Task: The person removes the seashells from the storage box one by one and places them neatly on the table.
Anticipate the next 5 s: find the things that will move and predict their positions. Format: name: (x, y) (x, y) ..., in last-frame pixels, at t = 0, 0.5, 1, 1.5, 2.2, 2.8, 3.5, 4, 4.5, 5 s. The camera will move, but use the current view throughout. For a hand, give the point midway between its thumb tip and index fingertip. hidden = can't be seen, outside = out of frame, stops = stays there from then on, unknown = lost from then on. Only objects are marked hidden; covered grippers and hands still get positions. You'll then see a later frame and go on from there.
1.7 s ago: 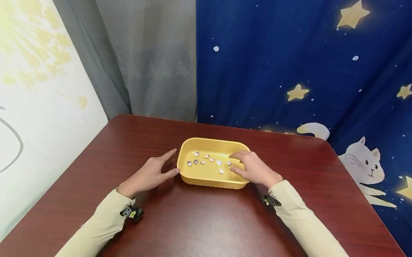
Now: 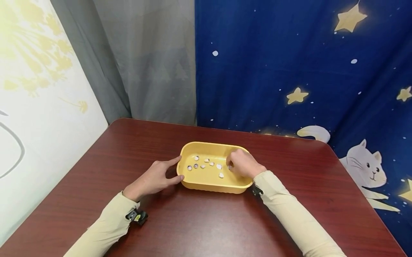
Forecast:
small purplish-white seashell: (230, 168) (229, 167) (226, 170) (220, 176) (208, 187) (201, 193) (192, 202) stops
right hand: (226, 166) (226, 166) (222, 172) (216, 178) (202, 190) (197, 196) (191, 203) (187, 202) stops

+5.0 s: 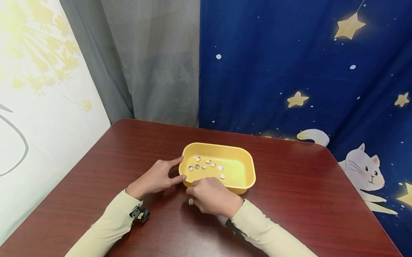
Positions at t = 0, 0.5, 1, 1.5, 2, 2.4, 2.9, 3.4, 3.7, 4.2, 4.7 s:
right hand: (188, 200) (203, 177) (217, 173) (219, 176) (219, 176) (219, 177) (219, 174) (220, 173) (219, 173) (216, 176) (213, 179)

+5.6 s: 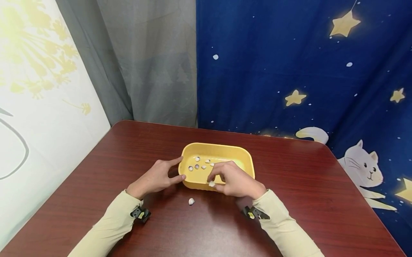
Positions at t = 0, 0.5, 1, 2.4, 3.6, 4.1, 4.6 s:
small cream-white seashell: (212, 183) (207, 190) (204, 196) (200, 202) stops
right hand: (206, 185) (202, 191) (199, 198) (194, 203) (195, 196) (203, 175) (212, 169)

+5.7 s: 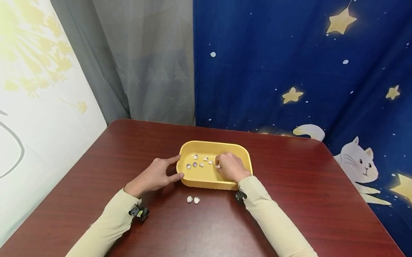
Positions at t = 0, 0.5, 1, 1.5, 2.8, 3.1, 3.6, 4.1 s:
larger white seashell: (218, 166) (217, 167) (217, 167) (217, 167) (213, 172) (211, 175) (210, 180) (208, 187)
right hand: (214, 168) (214, 168) (214, 168) (214, 167) (209, 174) (208, 177) (206, 182) (204, 188)

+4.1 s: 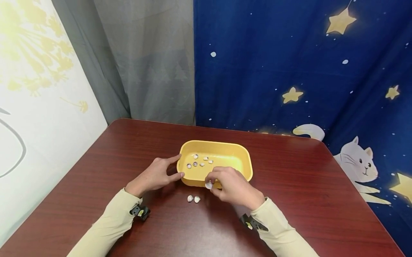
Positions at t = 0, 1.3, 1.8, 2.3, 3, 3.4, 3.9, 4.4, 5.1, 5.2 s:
larger white seashell: (209, 186) (206, 200) stops
right hand: (205, 187) (203, 202) (203, 203) (203, 203) (201, 196) (200, 182) (201, 170) (204, 166) stops

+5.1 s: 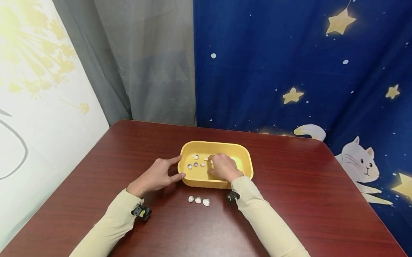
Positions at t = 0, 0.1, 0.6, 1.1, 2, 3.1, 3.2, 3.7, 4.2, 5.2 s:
small pale pinkish seashell: hidden (212, 163) (213, 166) (213, 167) (216, 170) (220, 184) (220, 185) (218, 193) (215, 198) (214, 201)
right hand: (206, 167) (206, 167) (209, 167) (209, 168) (211, 172) (216, 186) (215, 186) (214, 195) (212, 199) (211, 203)

